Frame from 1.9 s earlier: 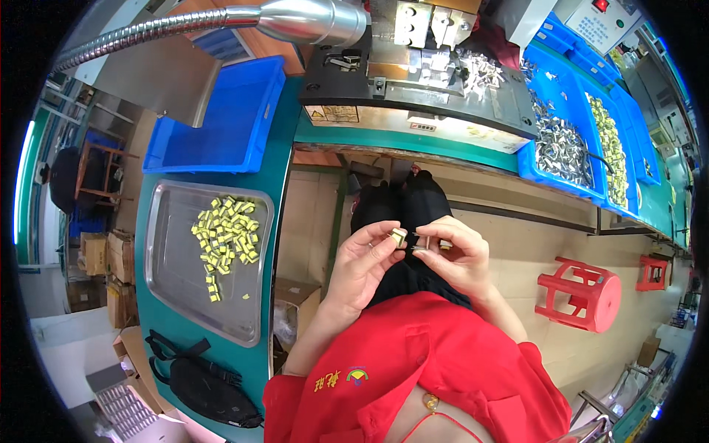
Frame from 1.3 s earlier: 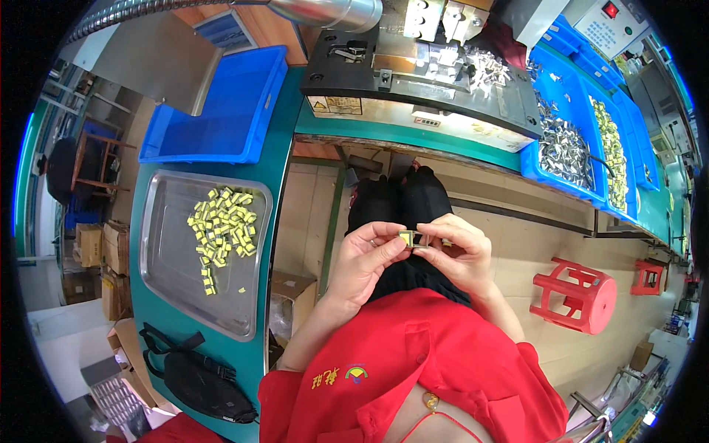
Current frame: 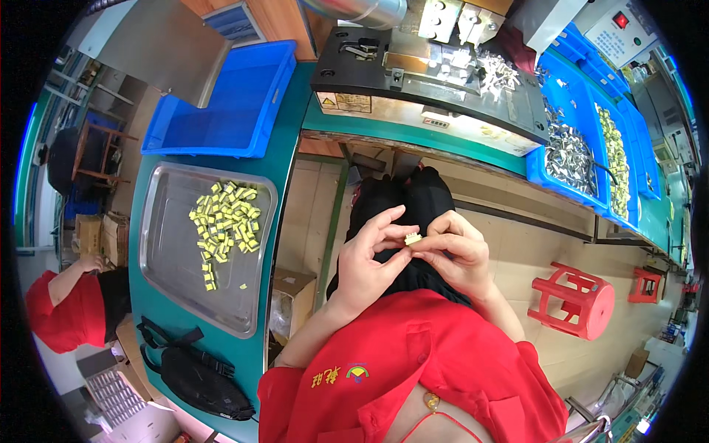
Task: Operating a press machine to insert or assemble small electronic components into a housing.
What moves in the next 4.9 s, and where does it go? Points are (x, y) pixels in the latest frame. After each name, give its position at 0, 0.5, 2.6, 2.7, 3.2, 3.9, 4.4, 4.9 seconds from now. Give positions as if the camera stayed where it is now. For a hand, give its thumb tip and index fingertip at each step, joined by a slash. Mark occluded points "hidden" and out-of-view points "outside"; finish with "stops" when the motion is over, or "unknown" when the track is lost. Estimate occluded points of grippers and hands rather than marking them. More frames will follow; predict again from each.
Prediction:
small yellow-taped transformer: (412, 238) (403, 244) hidden hidden hidden (482, 246) (488, 247) (492, 246)
small yellow component: (484, 188) (510, 138) hidden hidden hidden hidden hidden hidden
left hand: (409, 251)/(399, 208) (407, 254)/(404, 234) (376, 235)/(361, 199) (374, 236)/(358, 200) (376, 242)/(362, 206) (459, 262)/(476, 229) (479, 255)/(487, 237) (485, 254)/(488, 237)
right hand: (416, 255)/(416, 243) (477, 130)/(489, 107) (457, 77)/(457, 64) (456, 74)/(456, 63) (472, 96)/(473, 78) (482, 255)/(483, 191) (492, 253)/(490, 218) (508, 244)/(490, 219)

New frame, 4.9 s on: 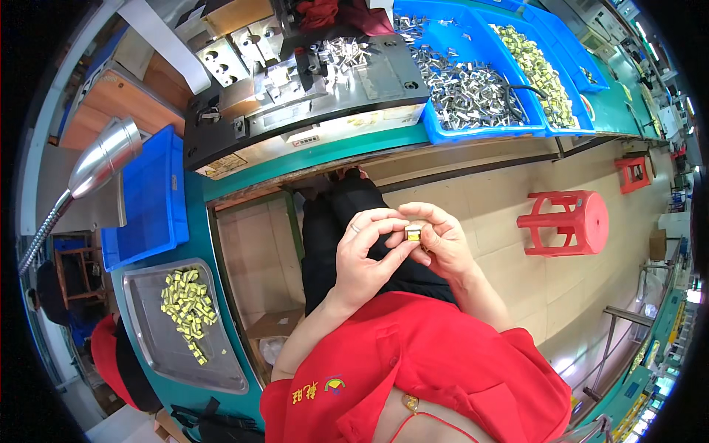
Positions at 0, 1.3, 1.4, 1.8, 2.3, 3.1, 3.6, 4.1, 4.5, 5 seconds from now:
small yellow-taped transformer: (413, 234) (448, 208) (447, 207) (447, 206) (449, 207) (447, 200) (439, 202) (434, 203) (423, 210) (420, 211)
left hand: (410, 244)/(404, 227) (436, 214)/(437, 185) (436, 213)/(437, 184) (436, 213)/(436, 185) (435, 214)/(436, 186) (433, 209)/(429, 183) (433, 212)/(426, 180) (428, 214)/(423, 183) (421, 222)/(415, 193) (419, 224)/(413, 195)
right hand: (428, 225)/(401, 207) (445, 220)/(451, 198) (442, 218)/(450, 198) (441, 218)/(449, 198) (444, 218)/(454, 200) (449, 212)/(453, 193) (451, 199)/(432, 188) (446, 203)/(428, 192) (434, 211)/(419, 199) (431, 215)/(417, 200)

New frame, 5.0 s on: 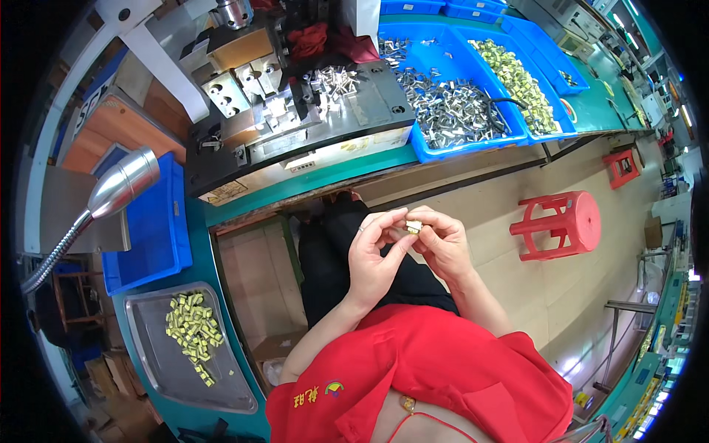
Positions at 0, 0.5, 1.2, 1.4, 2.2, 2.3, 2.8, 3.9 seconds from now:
small yellow-taped transformer: (413, 227) (421, 223) (414, 165) (416, 152) (376, 151) (364, 148) (351, 102) (356, 95)
left hand: (413, 239)/(405, 212) (409, 232)/(413, 218) (407, 178)/(405, 161) (409, 165)/(404, 151) (376, 164)/(371, 147) (361, 158)/(356, 140) (343, 119)/(342, 105) (346, 118)/(344, 104)
right hand: (423, 230)/(410, 217) (422, 235)/(421, 215) (419, 173)/(413, 155) (425, 156)/(411, 141) (386, 151)/(379, 141) (373, 150)/(366, 139) (360, 110)/(353, 99) (367, 106)/(357, 92)

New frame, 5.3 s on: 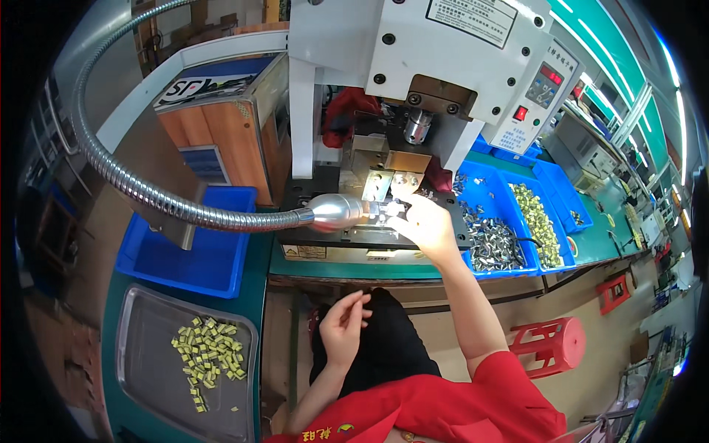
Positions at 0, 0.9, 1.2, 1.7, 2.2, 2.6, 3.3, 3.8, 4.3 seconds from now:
small yellow-taped transformer: hidden (433, 241) (538, 215) hidden hidden hidden hidden hidden hidden
small yellow-taped transformer: hidden hidden hidden hidden hidden hidden (220, 382) (360, 348) (394, 340)
U-shaped metal clip: hidden hidden hidden hidden hidden (440, 222) (469, 251) (422, 329) (421, 340)
small yellow component: hidden (450, 240) (449, 232) (448, 222) (447, 213) (463, 217) hidden hidden hidden
left hand: (359, 305)/(360, 293) (348, 326)/(350, 317) (314, 342)/(314, 334) (270, 360)/(269, 348) (232, 387)/(222, 373) (235, 386)/(225, 374) (229, 389)/(214, 380) (353, 358)/(353, 338) (385, 345)/(390, 330)
right hand: (395, 222)/(399, 208) (428, 240)/(433, 233) (531, 219)/(535, 212) (550, 216)/(547, 211) (432, 215)/(431, 208) (447, 222)/(449, 218) (467, 257)/(466, 240) (412, 338)/(417, 323) (412, 348)/(417, 335)

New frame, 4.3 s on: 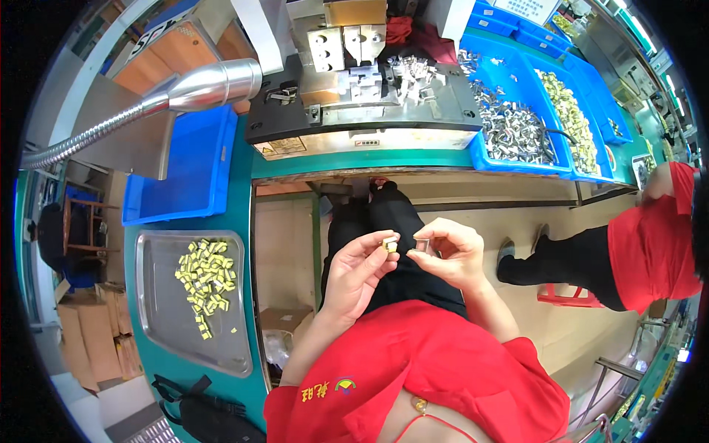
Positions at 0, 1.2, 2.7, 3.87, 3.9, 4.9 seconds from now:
small yellow-taped transformer: (390, 245) (395, 250) (398, 249) (351, 205) (353, 199) hidden
U-shaped metal clip: (422, 246) (408, 249) (401, 249) hidden hidden hidden
left hand: (378, 251)/(386, 232) (386, 255)/(391, 242) (394, 258)/(385, 229) (353, 219)/(346, 197) (355, 213)/(348, 190) (307, 252)/(297, 232)
right hand: (412, 255)/(417, 239) (405, 265)/(404, 238) (401, 266)/(404, 253) (368, 191)/(359, 165) (368, 198)/(360, 173) (376, 92)/(376, 78)

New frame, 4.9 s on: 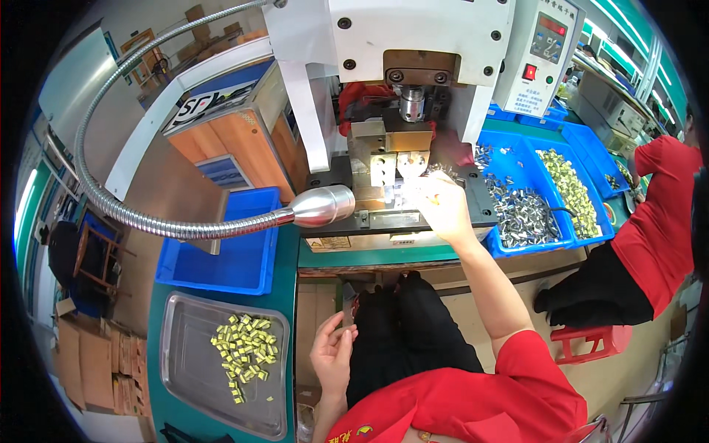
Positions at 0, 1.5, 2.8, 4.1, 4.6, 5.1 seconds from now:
small yellow-taped transformer: hidden hidden (414, 328) hidden (424, 326) (429, 331)
U-shaped metal clip: hidden hidden (449, 306) (434, 327) stops
left hand: (348, 333)/(339, 316) (259, 375)/(250, 367) (408, 331)/(412, 317) unknown
right hand: (411, 198)/(411, 186) (468, 209)/(461, 192) (443, 317)/(445, 299) (434, 337)/(430, 321) stops

